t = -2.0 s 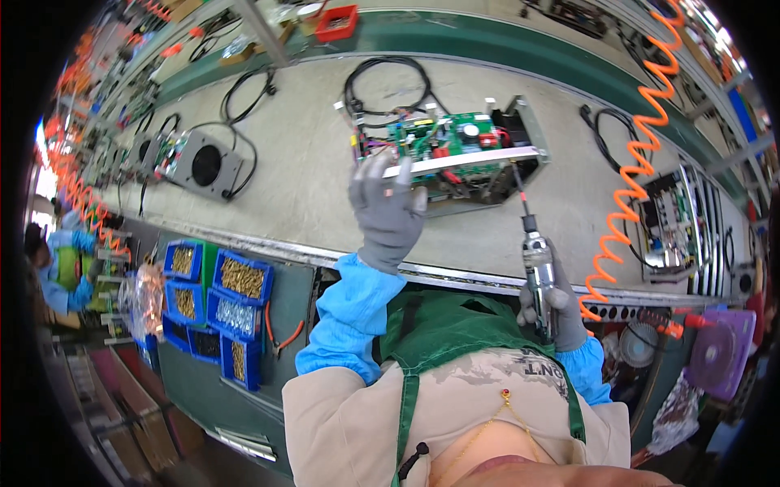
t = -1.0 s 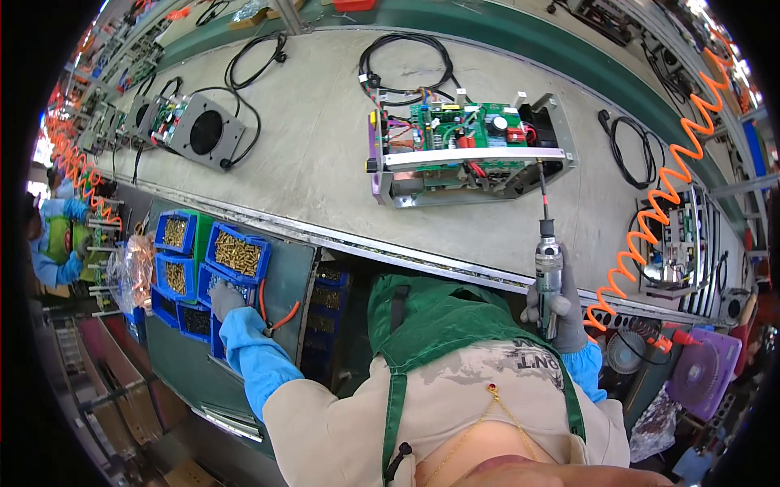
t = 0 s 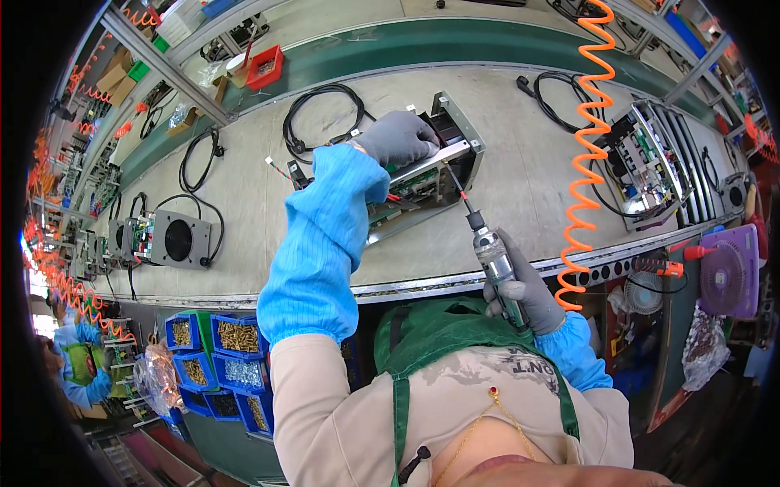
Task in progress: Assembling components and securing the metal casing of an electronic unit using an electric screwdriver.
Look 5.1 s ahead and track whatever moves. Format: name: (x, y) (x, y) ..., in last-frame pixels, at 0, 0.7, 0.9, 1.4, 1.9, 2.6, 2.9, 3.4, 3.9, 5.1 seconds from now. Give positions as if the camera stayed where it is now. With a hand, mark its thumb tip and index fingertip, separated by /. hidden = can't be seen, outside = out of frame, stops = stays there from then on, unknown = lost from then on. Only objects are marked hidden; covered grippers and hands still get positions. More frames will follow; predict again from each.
silver powered screwdriver: (492, 257) (490, 257) (490, 260) (487, 258) (484, 256) (479, 261) (486, 255) (480, 286) (482, 273) (390, 326)
brass bolt: hidden hidden hidden hidden hidden hidden hidden hidden (233, 339) (318, 293)
left hand: (431, 151)/(432, 145) (434, 170)/(434, 153) (433, 170)/(434, 156) (432, 167)/(434, 156) (485, 162)/(453, 144) (477, 153)/(446, 147) (461, 178)/(438, 142) (352, 291)/(319, 281) (248, 342)/(241, 341) (304, 291)/(307, 285)
right hand: (503, 292)/(498, 233) (501, 293)/(497, 236) (502, 295)/(499, 237) (493, 296)/(496, 237) (491, 296)/(493, 236) (480, 298)/(479, 241) (489, 293)/(490, 235) (492, 293)/(480, 263) (483, 281)/(482, 254) (415, 360)/(387, 305)

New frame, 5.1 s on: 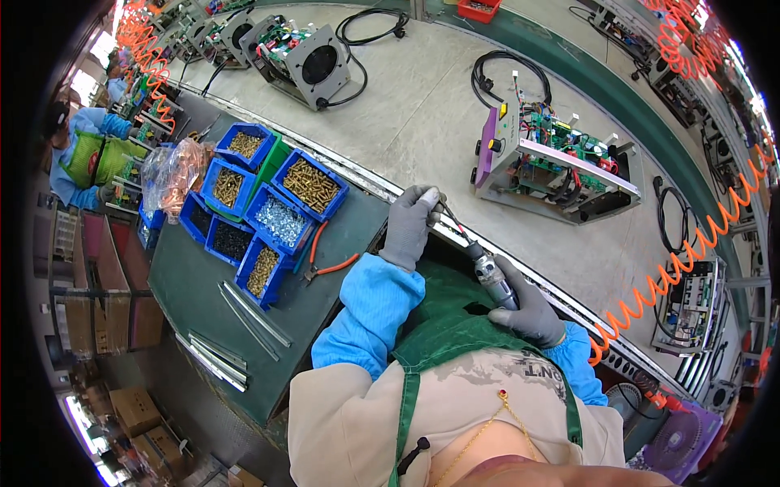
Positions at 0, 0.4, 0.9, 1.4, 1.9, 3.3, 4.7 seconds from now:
silver powered screwdriver: (491, 275) (488, 279) (537, 291) (573, 277) (580, 278) (591, 268) (575, 268)
brass bolt: (441, 203) (430, 195) (502, 189) (571, 177) (580, 178) (577, 170) (573, 167)
left hand: (432, 192)/(436, 189) (403, 200)/(409, 190) (286, 215)/(280, 215) (378, 153)/(380, 147) (569, 167)/(579, 168) (570, 155)/(578, 155) (563, 169)/(574, 159)
right hand: (494, 319)/(497, 257) (502, 321)/(483, 292) (534, 335)/(521, 301) (558, 305)/(556, 287) (577, 302)/(560, 282) (592, 274)/(583, 246) (566, 288)/(574, 253)

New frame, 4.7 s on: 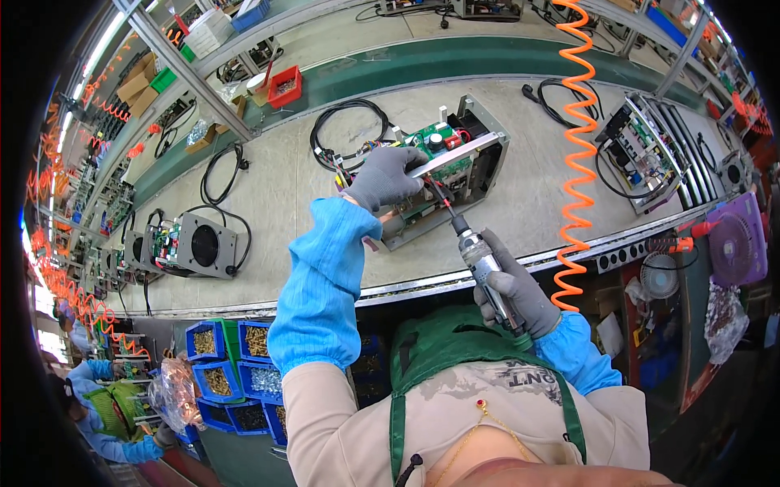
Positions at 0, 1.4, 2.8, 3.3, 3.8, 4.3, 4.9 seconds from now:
silver powered screwdriver: (481, 262) (521, 280) (534, 166) (534, 166) (526, 172) (556, 252) (541, 282)
open electronic unit with purple front panel: (425, 168) (425, 171) (439, 160) (411, 177) (420, 191) (433, 182) (433, 182)
left hand: (419, 182)/(424, 163) (422, 190)/(428, 159) (382, 127)/(384, 112) (356, 165)/(352, 153) (372, 249)/(357, 241) (394, 234)/(365, 232) (284, 339)/(272, 333)
right hand: (491, 280)/(485, 237) (531, 307)/(518, 267) (476, 259)/(470, 255) (487, 207)/(485, 213) (539, 184)/(536, 166) (573, 246)/(556, 265) (555, 287)/(540, 294)

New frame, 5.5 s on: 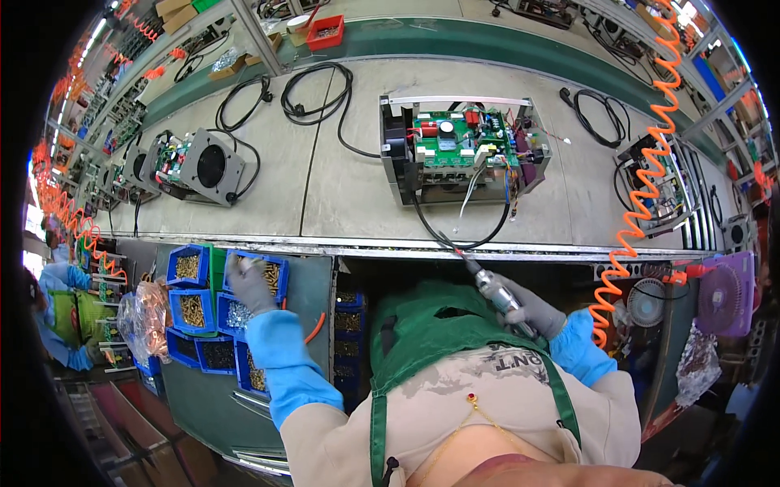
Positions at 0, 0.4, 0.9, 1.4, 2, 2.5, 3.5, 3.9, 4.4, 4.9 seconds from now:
silver powered screwdriver: (496, 291) (464, 282) (460, 278) (442, 281) (437, 280) (518, 248) (585, 264) (565, 273) (513, 261) (500, 259)
long silver metal bar: hidden hidden hidden hidden (290, 445) (265, 279) (467, 143) stops
brass bolt: (247, 261) (390, 224) (387, 229) (356, 227) (352, 229) (422, 201) (585, 145) (552, 158) (485, 162) (485, 158)
left hand: (252, 259)/(239, 251) (377, 218)/(380, 206) (377, 223)/(380, 212) (312, 293)/(302, 281) (272, 417)/(277, 418) (275, 301)/(269, 290) (462, 149)/(474, 133) (459, 155)/(473, 140) (468, 153)/(483, 140) (470, 156)/(482, 138)
right hand: (508, 320)/(486, 285) (479, 320)/(463, 259) (484, 317)/(465, 256) (475, 304)/(443, 273) (469, 294)/(445, 277) (545, 286)/(509, 253) (594, 314)/(563, 262) (570, 315)/(544, 273) (509, 294)/(495, 266) (511, 278)/(509, 237)

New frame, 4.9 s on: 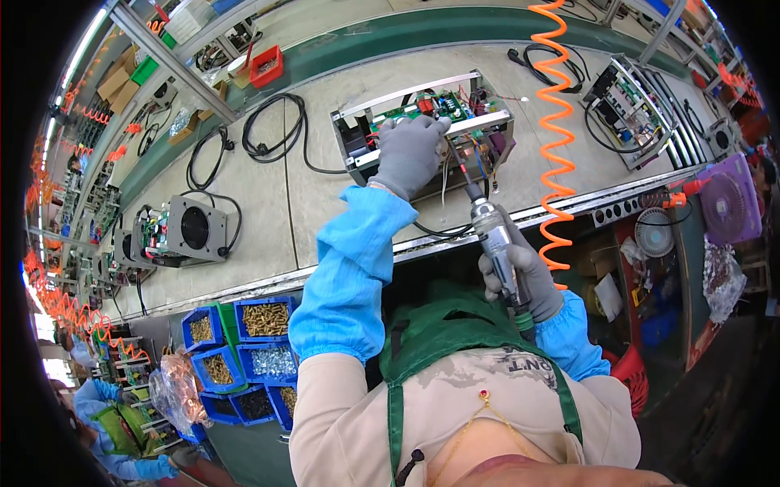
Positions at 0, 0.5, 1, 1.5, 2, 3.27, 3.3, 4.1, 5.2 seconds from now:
left hand: (436, 144)/(443, 124) (369, 167)/(359, 154) (264, 317)/(257, 312) (274, 354)/(266, 354) (257, 291)/(254, 282) (432, 143)/(444, 132) (431, 144)/(441, 132) stops
right hand: (509, 252)/(497, 212) (519, 246)/(493, 214) (532, 240)/(499, 228) (522, 249)/(498, 216) (519, 253)/(501, 209) (509, 257)/(497, 211) (510, 257)/(497, 211) (489, 267)/(494, 212) (488, 264)/(496, 210)

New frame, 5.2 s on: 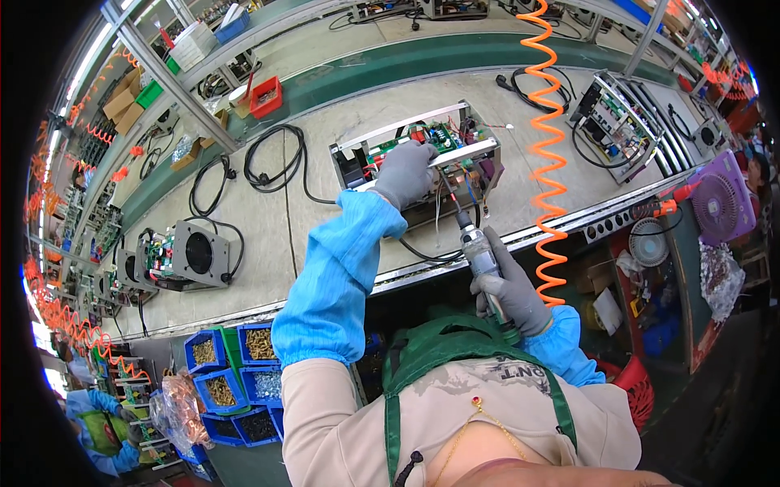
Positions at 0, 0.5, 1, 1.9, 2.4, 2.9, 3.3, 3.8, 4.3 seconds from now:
left hand: (427, 169)/(429, 158) (429, 169)/(439, 151) (429, 169)/(439, 151) (474, 260)/(500, 255) (428, 173)/(425, 158) stops
right hand: (480, 285)/(486, 234) (483, 281)/(488, 234) (481, 281)/(487, 235) (502, 306)/(484, 300) (496, 283)/(474, 256) (483, 270)/(464, 262) (477, 275)/(465, 297) (476, 280)/(467, 281) (479, 291)/(486, 237)

